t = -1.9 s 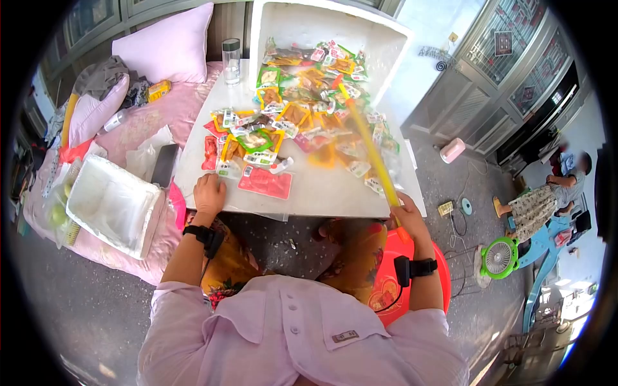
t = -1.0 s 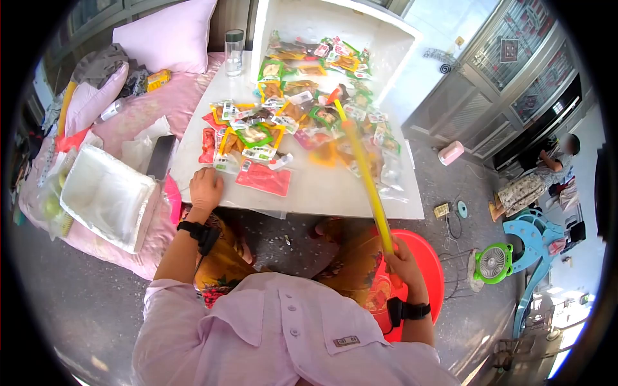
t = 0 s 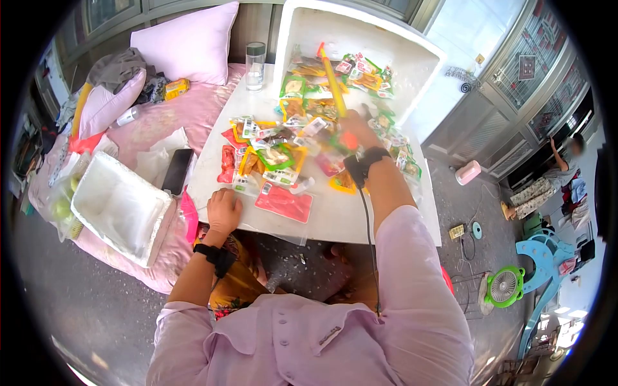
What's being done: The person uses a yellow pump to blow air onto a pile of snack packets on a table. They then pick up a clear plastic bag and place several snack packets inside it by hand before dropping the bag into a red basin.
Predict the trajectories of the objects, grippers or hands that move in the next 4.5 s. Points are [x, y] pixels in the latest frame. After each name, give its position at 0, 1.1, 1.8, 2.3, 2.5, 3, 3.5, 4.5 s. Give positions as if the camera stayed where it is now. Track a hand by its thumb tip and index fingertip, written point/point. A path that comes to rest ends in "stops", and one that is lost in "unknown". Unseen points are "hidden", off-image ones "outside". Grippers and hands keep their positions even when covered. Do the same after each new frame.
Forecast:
yellow hand pump with orange ends: [335, 92] [332, 93] [364, 166] [366, 129] [341, 96] [326, 103] [344, 115] [382, 171]
right hand: [341, 121]/[343, 118] [342, 120]/[344, 115] [396, 227]/[395, 208] [398, 187]/[397, 171] [357, 131]/[358, 123] [343, 140]/[346, 133] [372, 161]/[372, 147] [423, 239]/[421, 219]

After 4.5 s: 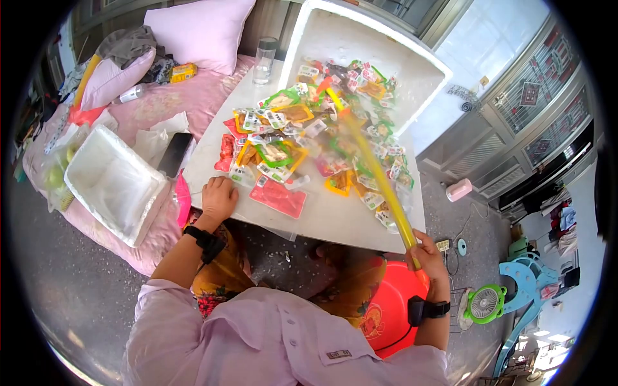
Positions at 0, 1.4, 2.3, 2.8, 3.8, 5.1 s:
yellow hand pump with orange ends: [378, 176] [366, 117] [366, 159] [381, 179] [399, 166] [382, 128]
right hand: [411, 245]/[411, 226] [381, 159]/[383, 150] [382, 210]/[386, 195] [395, 246]/[399, 229] [400, 207]/[403, 199] [382, 151]/[382, 149]

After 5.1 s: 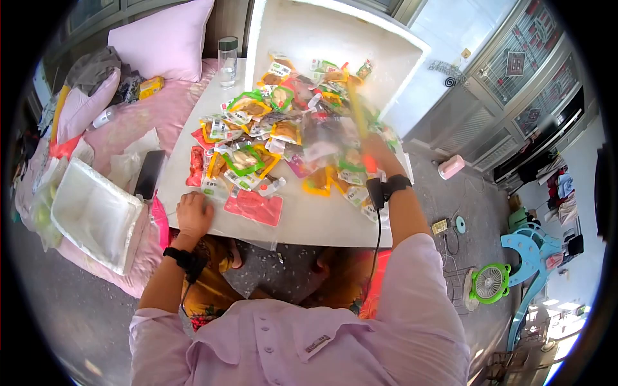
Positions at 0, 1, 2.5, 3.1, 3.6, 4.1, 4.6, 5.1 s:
yellow hand pump with orange ends: [358, 116] [400, 203] [400, 232] [404, 225] [398, 231] [390, 145] [371, 121] [398, 143]
pile of assorted snack packets: [295, 127] [302, 136] [303, 139] [304, 140] [302, 136] stops
right hand: [361, 141]/[361, 139] [399, 278]/[404, 260] [394, 292]/[403, 277] [394, 295]/[404, 280] [391, 298]/[400, 283] [397, 201]/[402, 185] [381, 151]/[384, 144] [413, 196]/[415, 181]

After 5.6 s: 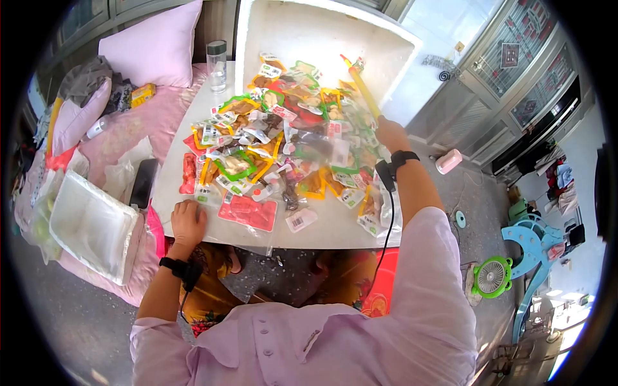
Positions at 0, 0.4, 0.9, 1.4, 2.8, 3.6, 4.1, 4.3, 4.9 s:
yellow hand pump with orange ends: [367, 98] [384, 126] [382, 127] [384, 123] [394, 176] [340, 144] [350, 135] [326, 107] [328, 134]
pile of assorted snack packets: [288, 131] [290, 131] [289, 132] [290, 135] [286, 138] [284, 137] [283, 135] [282, 132] [273, 137]
right hand: [382, 128]/[382, 123] [396, 163]/[398, 154] [391, 171]/[396, 163] [396, 165]/[400, 157] [402, 242]/[407, 223] [359, 190]/[359, 176] [371, 180]/[372, 167] [335, 134]/[335, 131] [359, 185]/[354, 172]

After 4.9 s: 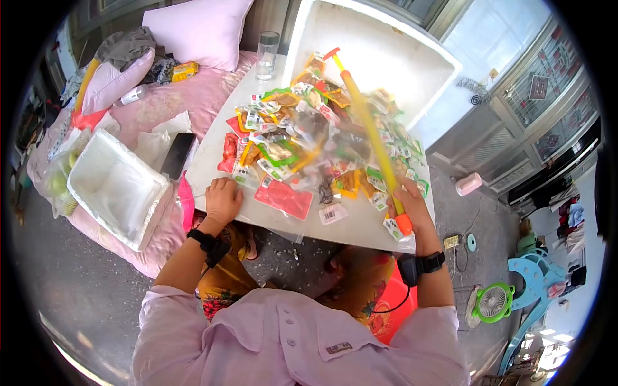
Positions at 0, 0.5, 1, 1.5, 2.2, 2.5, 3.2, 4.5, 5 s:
yellow hand pump with orange ends: [374, 137] [336, 99] [359, 147] [367, 190] [244, 193] [206, 139] [202, 134] [196, 132] [196, 132]
flat red snack packet: [283, 198] [283, 198] [283, 198] [283, 198] [283, 198] [283, 198] [283, 198] [294, 211] [343, 222]
left hand: [239, 192]/[234, 186] [237, 191]/[233, 185] [238, 192]/[233, 185] [237, 193]/[233, 186] [259, 221]/[261, 224] [216, 157]/[216, 162] [236, 181]/[236, 163] [277, 213]/[278, 201] [306, 224]/[302, 213]
right hand: [396, 187]/[392, 176] [349, 119]/[343, 121] [388, 194]/[379, 185] [389, 271]/[390, 247] [290, 259]/[289, 244] [327, 234]/[328, 226] [340, 230]/[340, 223] [311, 248]/[315, 234] [362, 232]/[361, 228]

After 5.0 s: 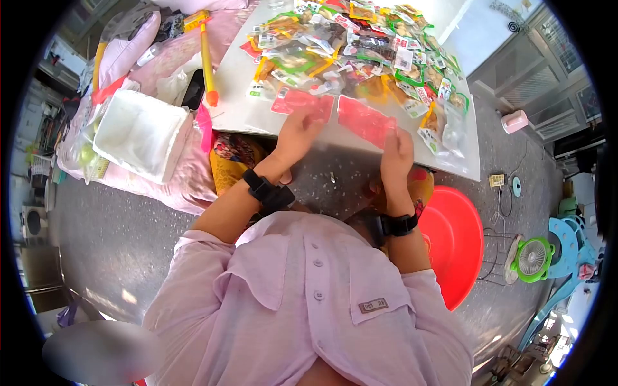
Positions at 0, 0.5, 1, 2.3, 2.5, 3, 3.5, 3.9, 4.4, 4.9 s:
flat red snack packet: [366, 122] [359, 132] [334, 122] [305, 103] [304, 102] [306, 104] [307, 103] [306, 104] [305, 104] [304, 108]
flat red snack packet: [301, 104] [294, 105] [294, 105] [271, 107] [273, 104] [276, 102] [281, 101] [281, 105] [275, 110] [276, 120]
flat red snack packet: hidden hidden hidden hidden hidden hidden hidden [436, 85] [370, 122] [357, 131]
left hand: [322, 125]/[319, 114] [319, 130]/[316, 128] [321, 133]/[319, 129] [312, 137]/[312, 118] [310, 136]/[312, 119] [312, 139]/[313, 123] [311, 139]/[313, 123] [313, 139]/[313, 123] [311, 139]/[310, 132] [312, 141]/[313, 135]
right hand: [388, 132]/[387, 128] [388, 135]/[384, 135] [356, 120]/[351, 120] [374, 87]/[375, 88] [368, 89]/[370, 89] [420, 93]/[426, 93] [424, 88]/[423, 87] [452, 81]/[449, 83] [403, 118]/[403, 113] [386, 133]/[383, 126]

